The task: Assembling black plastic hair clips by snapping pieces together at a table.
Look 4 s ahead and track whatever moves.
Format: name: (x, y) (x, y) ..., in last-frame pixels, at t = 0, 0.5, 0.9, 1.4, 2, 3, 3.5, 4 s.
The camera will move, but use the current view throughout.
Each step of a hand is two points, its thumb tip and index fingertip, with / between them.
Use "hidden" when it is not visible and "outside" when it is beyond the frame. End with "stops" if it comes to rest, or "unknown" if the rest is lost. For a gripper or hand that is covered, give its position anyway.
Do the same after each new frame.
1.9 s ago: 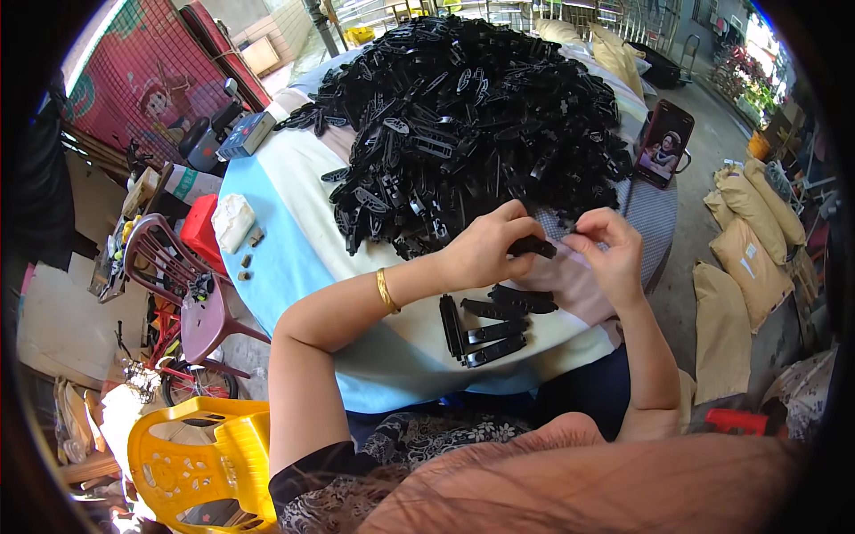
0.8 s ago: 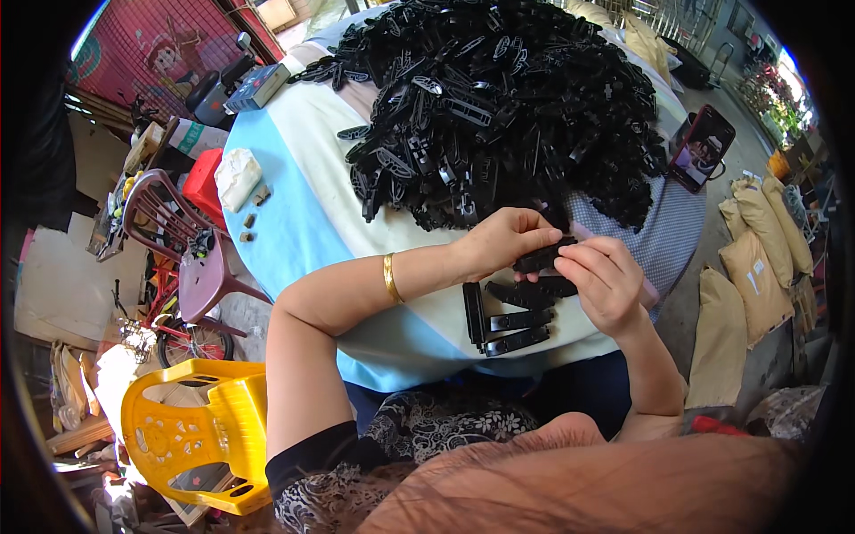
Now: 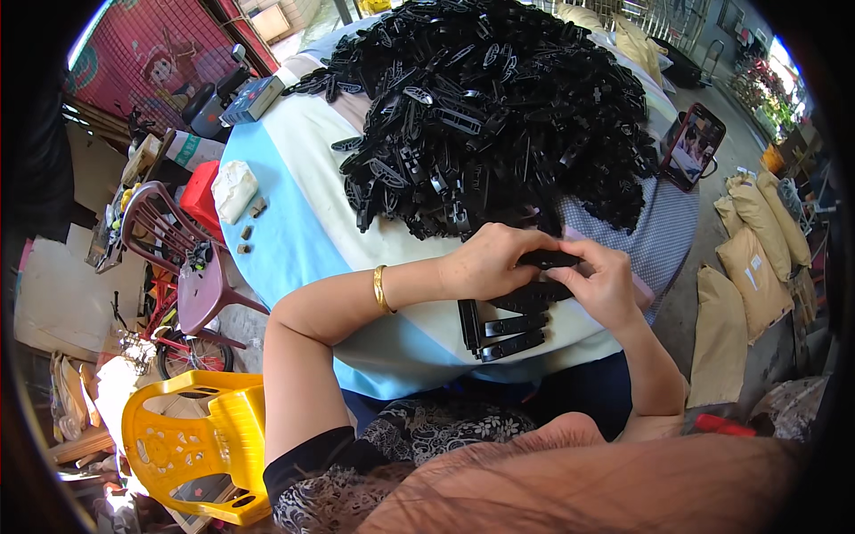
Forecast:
black plastic hair clip: (549, 259) (568, 340) stops
black plastic hair clip: hidden (545, 212) (523, 206) (544, 230) (537, 230) (509, 263) (496, 278) (496, 278)
left hand: (532, 275)/(553, 247) (545, 254)/(542, 233) (535, 211)/(532, 186) (539, 242)/(546, 208) (542, 241)/(534, 219) (517, 295)/(524, 257) (509, 235)/(507, 215) (537, 227)/(536, 208)
right hand: (556, 270)/(561, 246) (556, 223)/(562, 200) (543, 229)/(535, 218) (540, 243)/(538, 219) (555, 234)/(558, 226) (534, 250)/(528, 230) (553, 221)/(554, 202) (558, 227)/(559, 218)

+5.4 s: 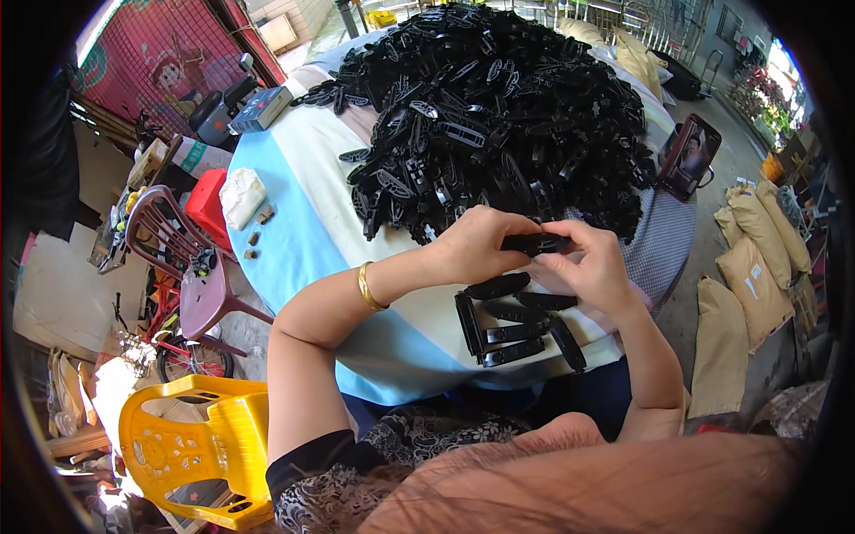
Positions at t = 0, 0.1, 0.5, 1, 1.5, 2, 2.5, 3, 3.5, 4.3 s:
black plastic hair clip: (534, 243) (536, 239) (474, 295) (472, 324) (472, 324) (472, 324) (472, 324) hidden hidden hidden
black plastic hair clip: hidden hidden hidden hidden (497, 243) (494, 242) (502, 259) (501, 294) stops
left hand: (521, 262)/(537, 230) (519, 260)/(536, 226) (459, 312)/(485, 285) (454, 228)/(478, 215) (508, 261)/(503, 237) (504, 252)/(506, 230) (496, 276)/(501, 250) (490, 259)/(516, 236) (496, 247)/(498, 216) (501, 251)/(498, 229)
right hand: (540, 261)/(543, 234) (539, 254)/(544, 224) (498, 273)/(484, 268) (518, 255)/(519, 248) (525, 249)/(527, 244) (523, 260)/(518, 247) (514, 275)/(517, 246) (537, 234)/(531, 228) (537, 235)/(531, 227) (515, 247)/(510, 237)

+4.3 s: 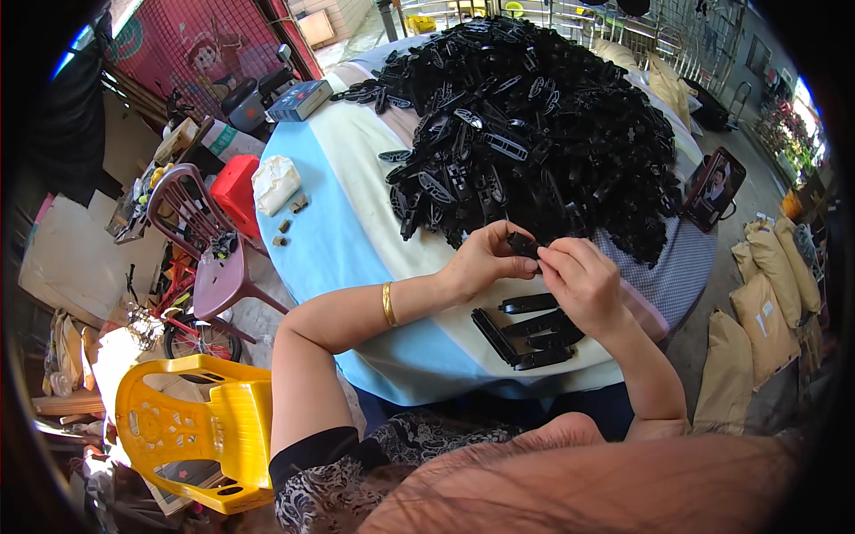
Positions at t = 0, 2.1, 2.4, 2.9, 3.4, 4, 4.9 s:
black plastic hair clip: (524, 246) (549, 298) (549, 298) hidden hidden hidden hidden
black plastic hair clip: hidden hidden hidden hidden hidden (500, 220) (522, 249)
left hand: (531, 264)/(530, 242) (528, 266)/(538, 248) (528, 270)/(537, 250) (529, 262)/(533, 237) (526, 275)/(535, 244) (500, 233)/(509, 207) (526, 270)/(533, 247)
right hand: (546, 261)/(543, 251) (573, 259)/(577, 252) (564, 257)/(570, 250) (549, 276)/(545, 265) (540, 281)/(542, 262) (549, 256)/(551, 242) (546, 261)/(547, 253)

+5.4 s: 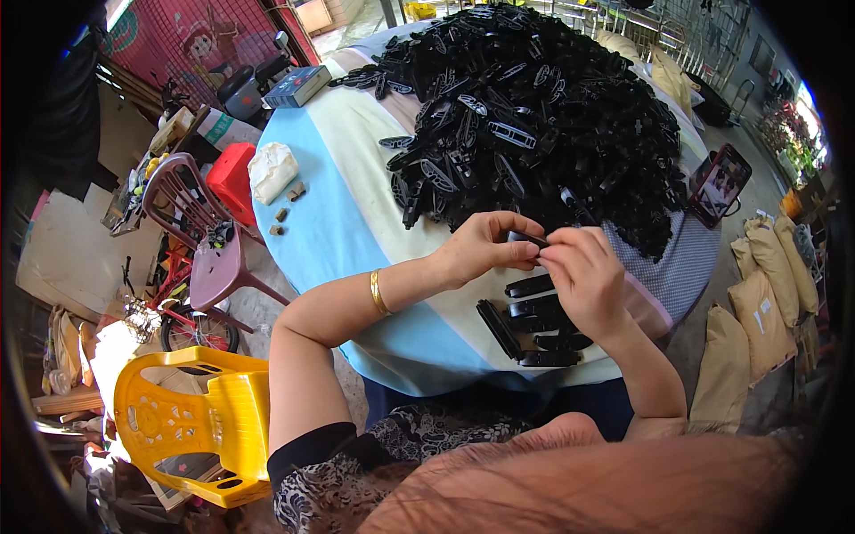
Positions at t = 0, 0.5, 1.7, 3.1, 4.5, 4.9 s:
black plastic hair clip: (528, 240) (541, 251) hidden hidden hidden hidden
left hand: (532, 252)/(538, 232) (518, 253)/(534, 222) (526, 267)/(527, 245) (520, 275)/(537, 244) (525, 245)/(531, 223) (526, 242)/(532, 221)
right hand: (551, 256)/(552, 239) (545, 274)/(541, 252) (537, 256)/(547, 248) (542, 266)/(545, 238) (556, 242)/(558, 226) (547, 250)/(547, 239)

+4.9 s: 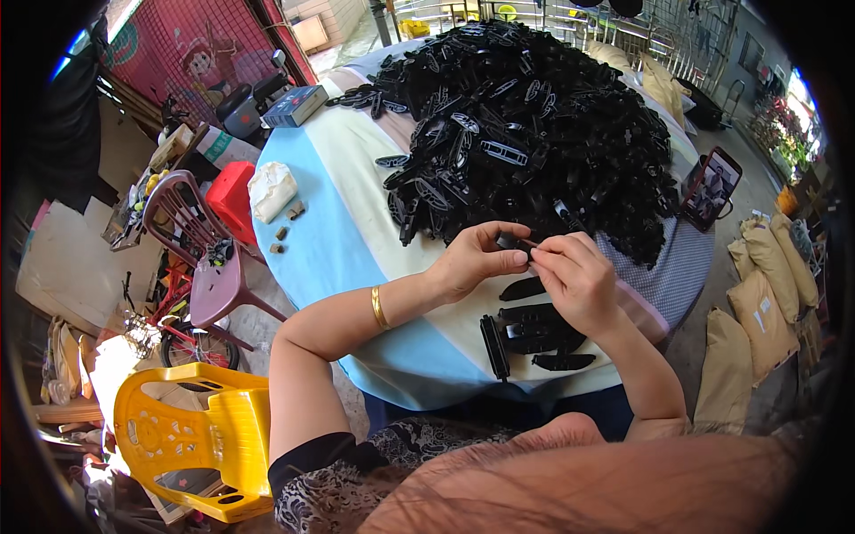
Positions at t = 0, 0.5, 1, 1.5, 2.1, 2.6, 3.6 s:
black plastic hair clip: hidden hidden hidden (573, 216) (508, 234) stops
left hand: (518, 255)/(525, 234) (520, 258)/(524, 236) (520, 270)/(528, 248) (525, 291)/(528, 279) (505, 243)/(506, 221) (508, 250)/(505, 227) (507, 250)/(509, 224)
right hand: (539, 262)/(538, 251) (542, 264)/(538, 257) (528, 275)/(532, 245) (576, 230)/(576, 205) (549, 244)/(549, 238) (539, 228)/(544, 218) (520, 251)/(519, 235)

